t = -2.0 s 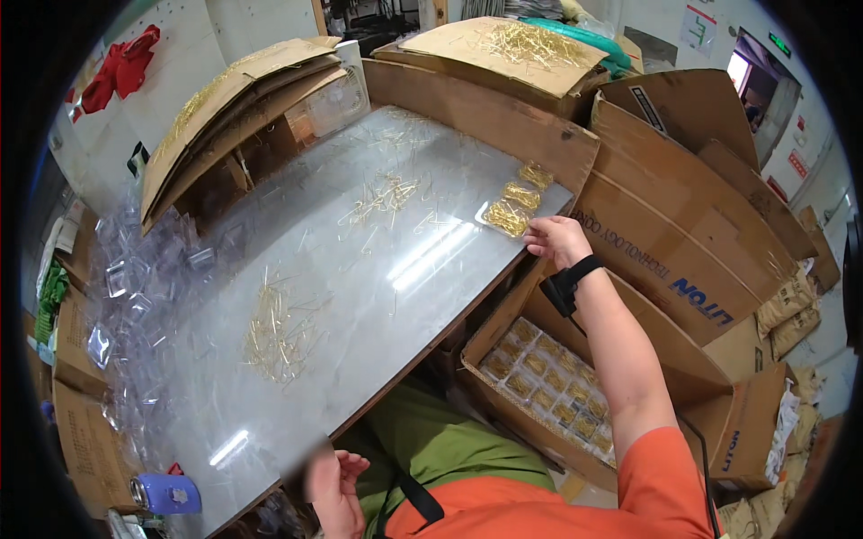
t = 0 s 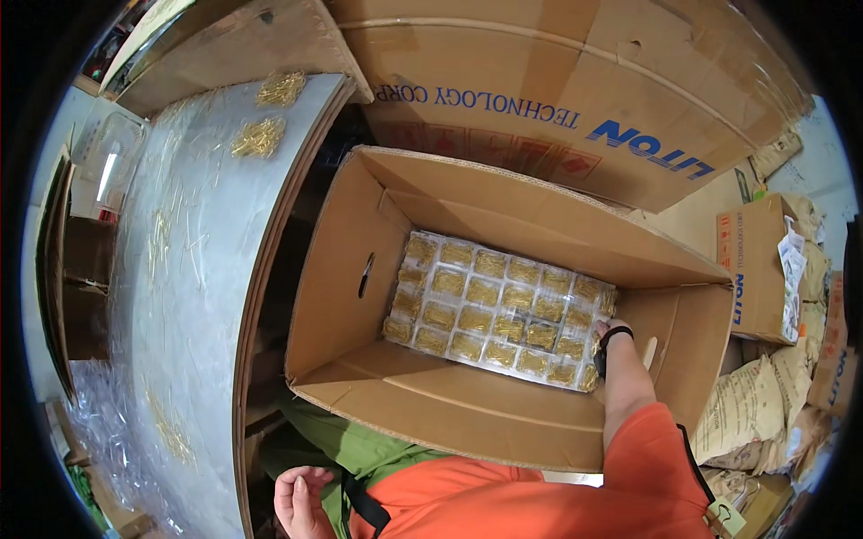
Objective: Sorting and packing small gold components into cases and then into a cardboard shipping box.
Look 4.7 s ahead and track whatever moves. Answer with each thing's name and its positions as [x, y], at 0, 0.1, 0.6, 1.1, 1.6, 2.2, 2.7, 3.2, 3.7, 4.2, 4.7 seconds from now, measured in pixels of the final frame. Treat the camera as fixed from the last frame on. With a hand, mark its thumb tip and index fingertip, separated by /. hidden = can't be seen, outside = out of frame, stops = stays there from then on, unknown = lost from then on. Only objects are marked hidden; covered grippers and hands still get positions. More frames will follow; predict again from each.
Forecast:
clear plastic case of gold pins: [593, 346] [594, 349] [569, 329] hidden hidden hidden hidden hidden hidden hidden hidden
newspaper sheet with red masthead: hidden hidden hidden outside outside outside outside outside outside outside [166, 534]
left hand: [301, 480]/[305, 468] [300, 478]/[304, 468] [325, 486]/[325, 476] [322, 495]/[310, 463] [296, 490]/[293, 458] outside outside unknown
right hand: [608, 322]/[603, 320] [610, 319]/[604, 319] [566, 272]/[563, 276] [167, 456]/[163, 454] [156, 458]/[155, 455] [181, 528]/[175, 524] outside outside outside unknown

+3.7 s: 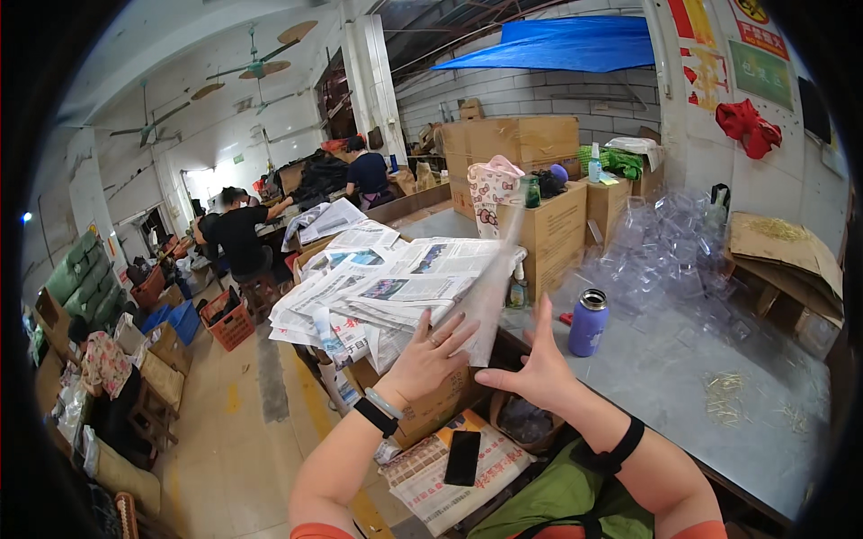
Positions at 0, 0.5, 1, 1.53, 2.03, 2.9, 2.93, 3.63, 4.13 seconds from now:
newspaper sheet with red masthead: [491, 283] [549, 283] [754, 406] hidden outside stops
left hand: [451, 365]/[460, 355] [420, 346]/[415, 319] [583, 442]/[608, 428] [690, 534]/[713, 531] [632, 518]/[646, 517] [616, 520]/[629, 520] [619, 519]/[632, 520] [628, 521]/[641, 520] outside
right hand: [480, 376]/[538, 295] [587, 333]/[591, 313] unknown

